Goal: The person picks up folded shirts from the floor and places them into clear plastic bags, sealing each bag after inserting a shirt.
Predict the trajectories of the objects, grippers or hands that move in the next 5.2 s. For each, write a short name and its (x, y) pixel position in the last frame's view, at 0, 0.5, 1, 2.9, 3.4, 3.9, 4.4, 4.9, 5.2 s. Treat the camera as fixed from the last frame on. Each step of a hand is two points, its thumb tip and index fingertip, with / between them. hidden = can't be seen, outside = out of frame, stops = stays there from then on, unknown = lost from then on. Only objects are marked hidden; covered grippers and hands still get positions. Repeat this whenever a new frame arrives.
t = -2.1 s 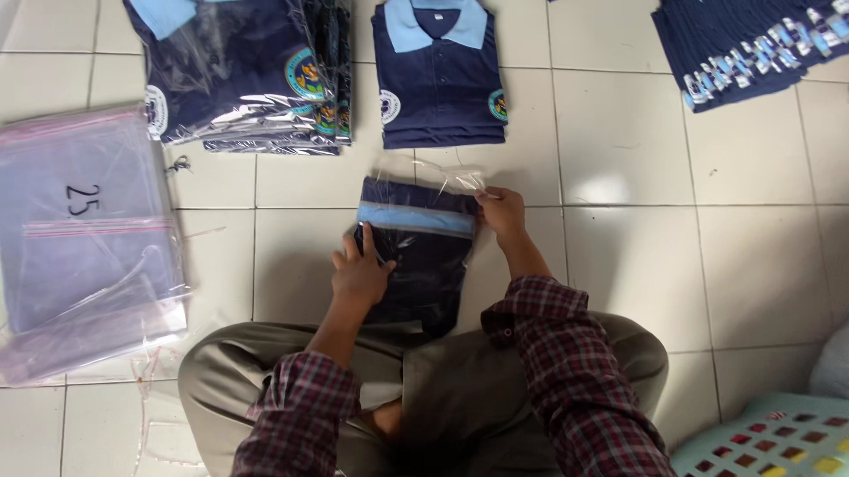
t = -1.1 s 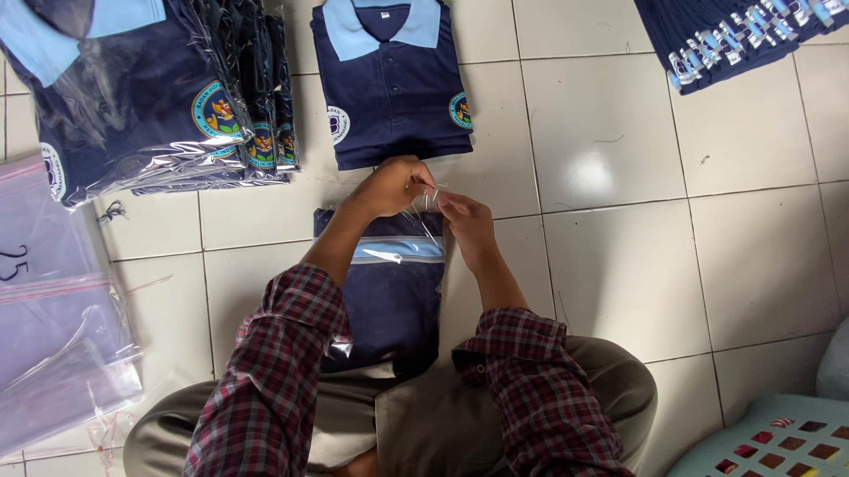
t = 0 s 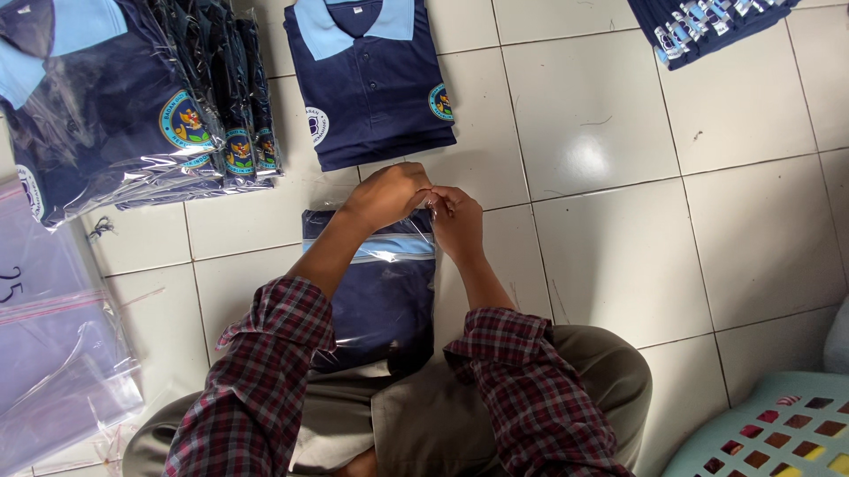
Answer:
left hand: (425, 196)/(421, 199) (427, 196)/(420, 194) (410, 171)/(406, 168) outside/(106, 473) (305, 198)/(297, 192) (308, 192)/(304, 186) (303, 190)/(302, 185) (316, 192)/(301, 183) (332, 225)/(300, 200)
right hand: (433, 196)/(430, 191) (436, 200)/(430, 194) (439, 197)/(435, 192) (438, 210)/(445, 209) (438, 211)/(437, 205) (430, 203)/(431, 200) (380, 171)/(386, 161) (350, 175)/(348, 176) (353, 161)/(351, 159)

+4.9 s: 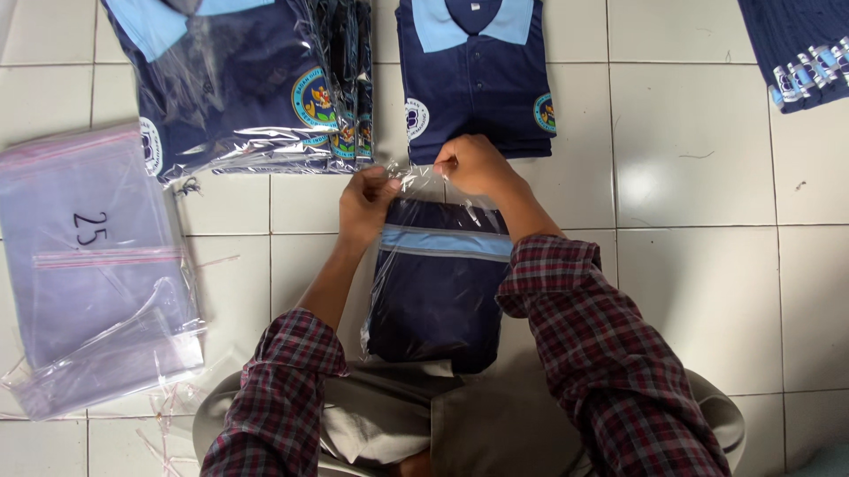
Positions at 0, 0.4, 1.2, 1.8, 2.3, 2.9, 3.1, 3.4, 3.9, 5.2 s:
left hand: (400, 181)/(384, 170) (416, 218)/(388, 188) (396, 190)/(395, 184) (393, 190)/(388, 186) (390, 189)/(387, 186) (382, 179)/(388, 186) (385, 194)/(386, 187) (382, 206)/(381, 192) (380, 228)/(377, 202) (442, 263)/(441, 226)
right hand: (438, 170)/(434, 170) (443, 156)/(440, 153) (517, 208)/(523, 204) (516, 200)/(517, 194) (519, 192)/(520, 192) (532, 184)/(519, 199) (516, 195)/(518, 198) (520, 206)/(519, 200) (513, 223)/(515, 210) (449, 262)/(459, 223)

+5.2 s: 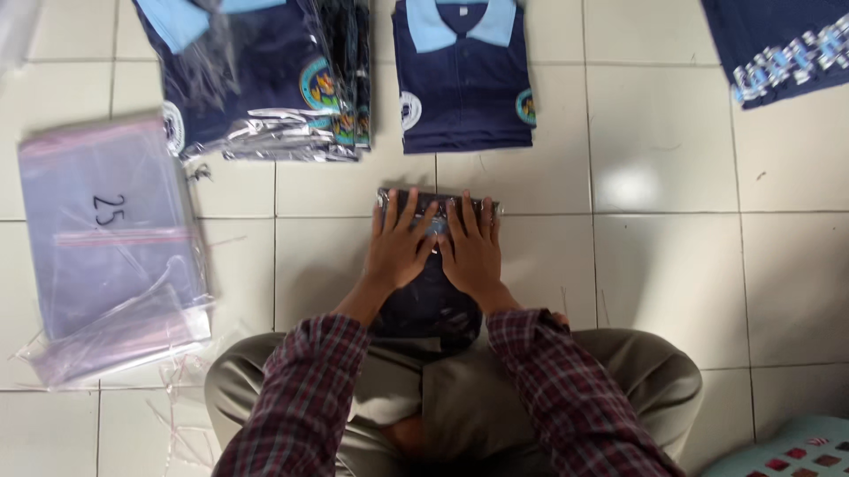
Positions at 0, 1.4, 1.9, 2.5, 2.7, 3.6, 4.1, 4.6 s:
navy polo shirt in clear plastic bag: (432, 268) (459, 227) (422, 242) (383, 232) (265, 59) (213, 23) stops
clear plastic bag: hidden hidden hidden hidden hidden (74, 288) (76, 334) (114, 472)
left hand: (434, 236)/(433, 201) (376, 250)/(371, 240) (380, 234)/(345, 234) (321, 243)/(301, 223) (156, 71)/(95, 47) (150, 278)/(100, 264) (147, 362)/(120, 365) (191, 426)/(193, 405)
right hand: (440, 235)/(449, 199) (509, 247)/(527, 233) (473, 249)/(489, 228) (433, 244)/(450, 184) (333, 62)/outside (466, 298)/(466, 278) (459, 340)/(466, 311) (462, 339)/(464, 310)

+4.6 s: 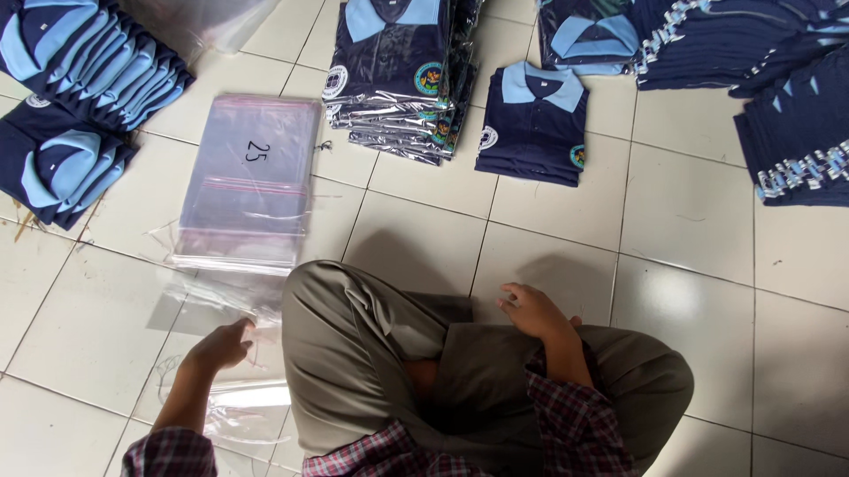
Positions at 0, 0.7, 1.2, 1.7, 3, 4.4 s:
clear plastic bag: (225, 311) (220, 335) stops
clear plastic bag: (241, 212) (245, 217) (218, 231) (195, 230) (527, 198) (508, 213)
left hand: (249, 339)/(255, 326) (271, 253)/(267, 248) (195, 258)/(174, 265) (281, 284)/(279, 294) (492, 217)/(490, 211) (481, 260)/(486, 240)
right hand: (497, 302)/(502, 288) (492, 304)/(499, 290) (496, 302)/(499, 293) (482, 252)/(434, 266) (492, 264)/(517, 271) (459, 265)/(456, 267)

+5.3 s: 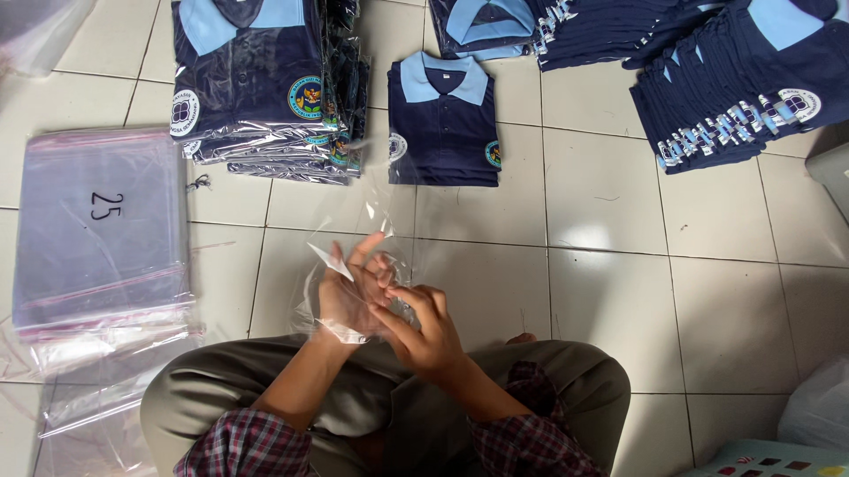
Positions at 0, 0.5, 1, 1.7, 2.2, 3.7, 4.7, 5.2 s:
clear plastic bag: (365, 245) (329, 268) (324, 277) (413, 299) (419, 286) (431, 282) (452, 318) (443, 300)
left hand: (340, 243)/(382, 233) (294, 230)/(327, 192) (264, 240)/(352, 200) (330, 270)/(420, 300) (313, 299)/(428, 303) (426, 366)/(401, 326) (469, 445)/(474, 429) (420, 373)/(425, 374)
right hand: (379, 322)/(376, 305) (344, 370)/(328, 362) (413, 278)/(439, 249) (512, 188)/(513, 185) (524, 173)/(522, 173) (535, 179)/(536, 180) (498, 199)/(495, 191) (487, 199)/(498, 195)

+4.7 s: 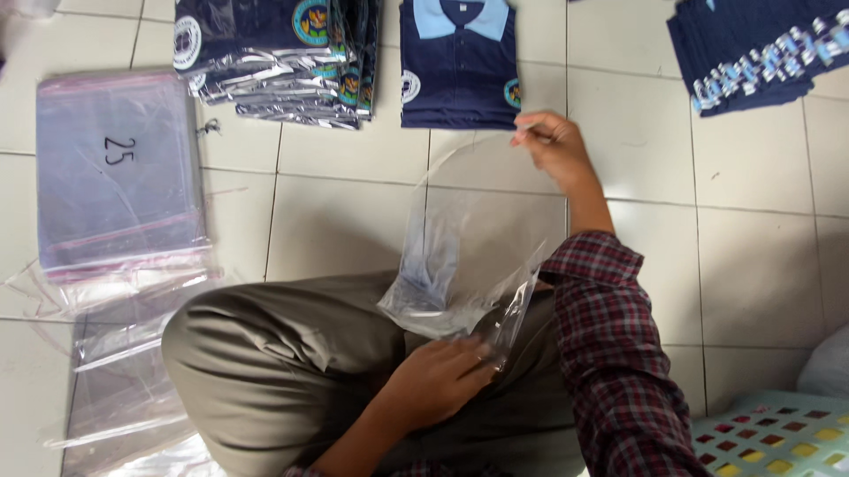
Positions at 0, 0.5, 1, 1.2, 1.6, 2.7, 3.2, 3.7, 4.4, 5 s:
clear plastic bag: (467, 252) (457, 234) (444, 222) (444, 229) (448, 231) hidden (546, 249) stops
folded navy polo shirt with light blue collar: (460, 58) (460, 58) (460, 58) (459, 53) (456, 30) (424, 261) (593, 379) (560, 391) (567, 392) (579, 389)
left hand: (483, 376)/(488, 361) (434, 313)/(440, 314) (441, 317)/(444, 315) (447, 322)/(448, 324) (461, 321)/(450, 325) (399, 217)/(454, 216) (565, 237)/(594, 279) (654, 400)/(705, 364) (619, 374)/(630, 405) (650, 443)/(630, 433)
right hand: (518, 135)/(514, 128) (505, 141)/(517, 138) (470, 98)/(471, 81) (466, 98)/(444, 73) (470, 75)/(446, 61) (462, 321)/(413, 296) outside/(563, 465) outside/(611, 473) (592, 474)/outside (517, 418)/(553, 386)

